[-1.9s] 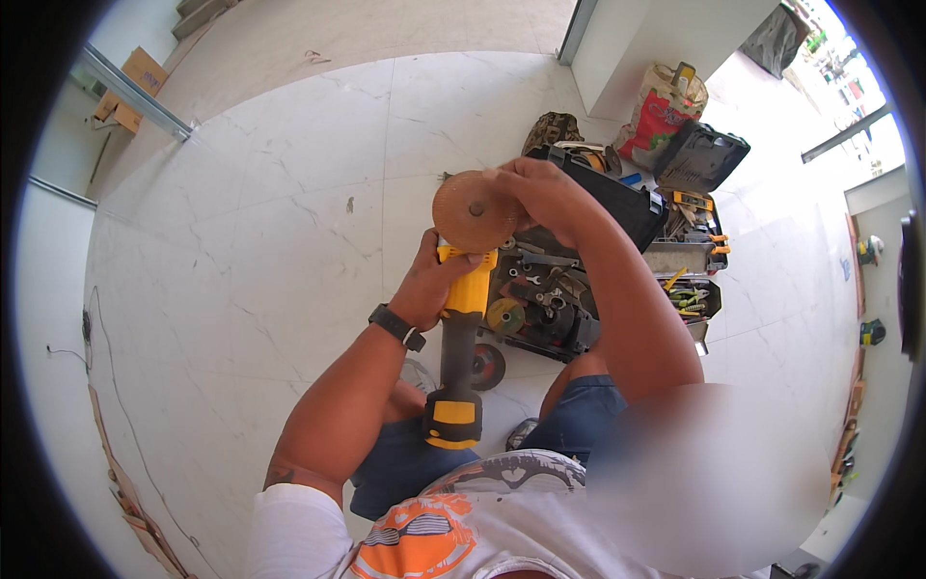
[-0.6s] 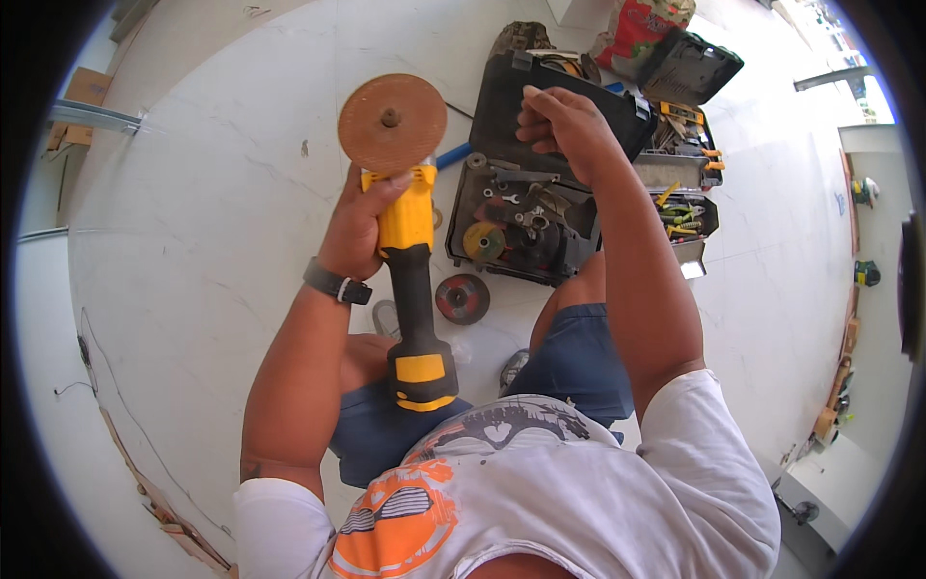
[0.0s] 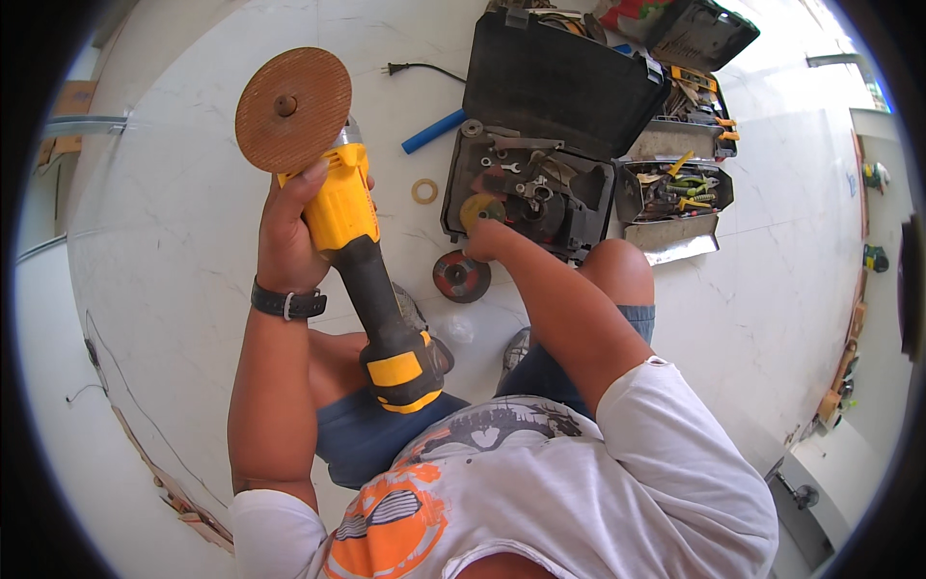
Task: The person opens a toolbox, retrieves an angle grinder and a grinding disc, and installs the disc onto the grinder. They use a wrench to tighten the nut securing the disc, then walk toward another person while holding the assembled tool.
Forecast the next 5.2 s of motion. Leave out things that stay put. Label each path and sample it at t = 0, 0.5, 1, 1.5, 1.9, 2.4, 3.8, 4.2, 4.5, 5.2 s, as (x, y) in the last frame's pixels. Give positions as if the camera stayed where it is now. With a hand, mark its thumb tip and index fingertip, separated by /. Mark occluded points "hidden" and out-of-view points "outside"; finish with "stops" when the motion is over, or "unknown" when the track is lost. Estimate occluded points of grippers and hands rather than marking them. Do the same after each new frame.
yellow and black angle grinder: (362, 261) (351, 277) (361, 259) (410, 230) (411, 233) (416, 232) stops
brown grinding disc: (292, 109) (272, 131) (303, 118) (368, 73) (371, 76) (381, 73) (383, 77) (387, 77) stops
round silver flange nut: (472, 129) (464, 113) (457, 97) outside hidden hidden (82, 144) (113, 120) (140, 102) (111, 114)
left hand: (310, 162)/(343, 144) (291, 185)/(329, 162) (317, 168)/(338, 145) (385, 129)/(375, 111) (388, 134)/(375, 116) (397, 128)/(383, 112) (404, 131)/(390, 112) stops
right hand: (473, 246)/(477, 244) (467, 143)/(470, 130) (471, 105)/(478, 104) (549, 62)/(539, 59) (437, 104)/(417, 16) (420, 72)/(402, 12) (392, 96)/(374, 52) (385, 98)/(387, 52) (375, 105)/(405, 52) (375, 98)/(381, 45)

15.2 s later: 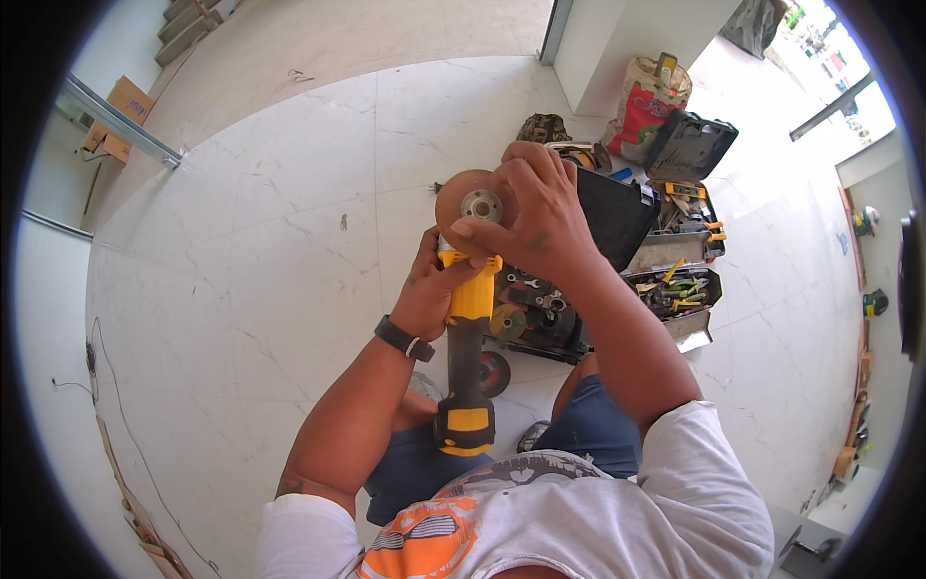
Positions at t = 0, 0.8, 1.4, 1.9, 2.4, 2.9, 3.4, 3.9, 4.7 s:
yellow and black angle grinder: (466, 331) (464, 333) (462, 335) (465, 334) (464, 336) (437, 344) (427, 363) (437, 350) (463, 337)
brown grinding disc: (476, 210) (473, 214) (476, 216) (478, 214) (480, 221) (435, 236) (416, 265) (438, 247) (481, 223)
round silver flange nut: (482, 208) (477, 212) (479, 214) (484, 213) (486, 220) (435, 235) (415, 265) (438, 245) (487, 221)
metal pin wrench: hidden hidden hidden hidden hidden (540, 262) (538, 261) (547, 249) (531, 215)
left hand: (479, 261)/(464, 229) (474, 268)/(465, 226) (476, 270)/(465, 226) (480, 266)/(467, 229) (479, 272)/(466, 227) (439, 291)/(426, 248) (422, 313)/(418, 282) (440, 300)/(430, 260) (480, 274)/(463, 229)
right hand: (468, 232)/(493, 173) (489, 240)/(484, 190) (484, 234)/(483, 189) (479, 239)/(490, 192) (483, 244)/(482, 199) (553, 264)/(559, 257) (555, 265)/(556, 252) (561, 256)/(565, 247) (544, 224)/(557, 202)

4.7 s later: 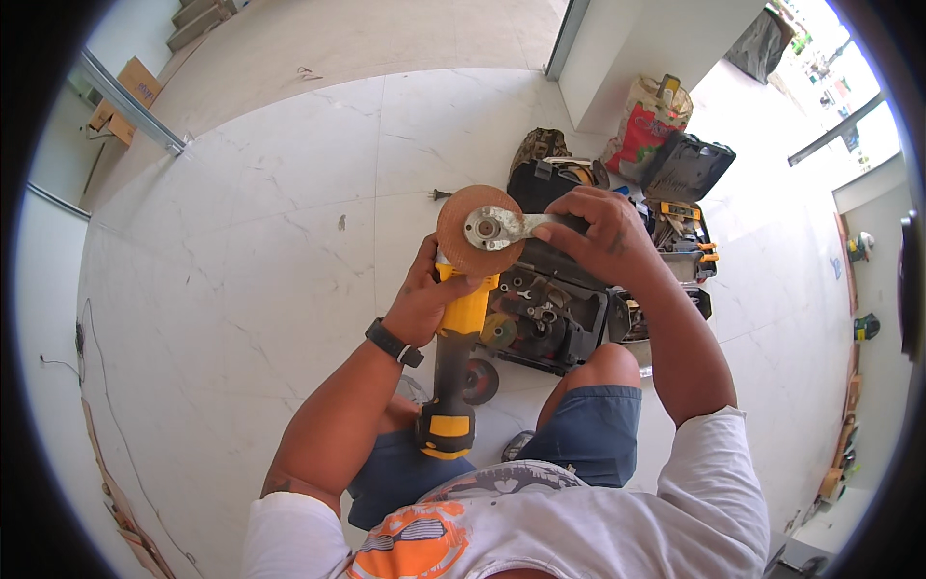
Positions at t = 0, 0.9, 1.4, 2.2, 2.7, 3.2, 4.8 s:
yellow and black angle grinder: (456, 340) (455, 343) (456, 327) (454, 330) (451, 320) (460, 314) (56, 398)
brown grinding disc: (480, 230) (480, 233) (467, 218) (463, 217) (480, 225) (496, 249) (89, 224)
round silver flange nut: (486, 229) (487, 228) (472, 215) (470, 216) hidden hidden (92, 220)
metal pin wrench: (530, 224) (520, 229) (519, 223) (482, 246) (490, 255) (499, 261) (625, 293)
left hand: (477, 279)/(462, 235) (474, 273)/(461, 246) (470, 258)/(444, 233) (469, 257)/(423, 231) (470, 262)/(429, 226) (481, 278)/(446, 233) (51, 284)/(94, 247)
right hand: (541, 234)/(555, 214) (529, 238)/(543, 228) (528, 244)/(534, 242) (487, 283)/(492, 251) (484, 284)/(494, 251) (497, 283)/(501, 257) (660, 321)/(654, 320)

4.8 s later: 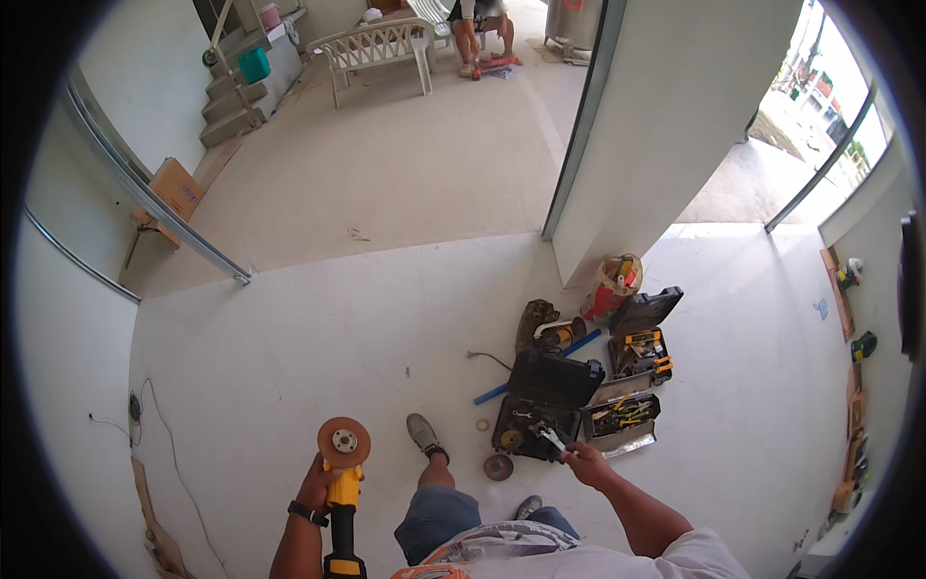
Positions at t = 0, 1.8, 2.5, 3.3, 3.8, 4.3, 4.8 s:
yellow and black angle grinder: (343, 507) (405, 87) (462, 72) (528, 35) (577, 65) (580, 63) (573, 59)
brown grinding disc: (343, 441) (415, 77) (465, 73) (515, 39) (567, 67) (573, 64) (564, 61)
round silver flange nut: (344, 440) (416, 77) (466, 73) (515, 39) (567, 67) (573, 64) (563, 61)
metal pin wrench: (554, 440) (554, 141) (564, 60) (543, 39) (564, 39) (544, 35) (556, 40)
left hand: (341, 470)/(339, 445) (413, 78)/(405, 83) (465, 68)/(455, 75) (522, 35)/(514, 40) (574, 61)/(573, 70) (579, 59)/(579, 67) (571, 56)/(571, 64)
right hand: (565, 452)/(569, 448) (549, 142)/(553, 148) (562, 58)/(567, 62) (545, 37)/(548, 41) (565, 38)/(569, 41) (547, 33)/(549, 37) (558, 39)/(562, 41)

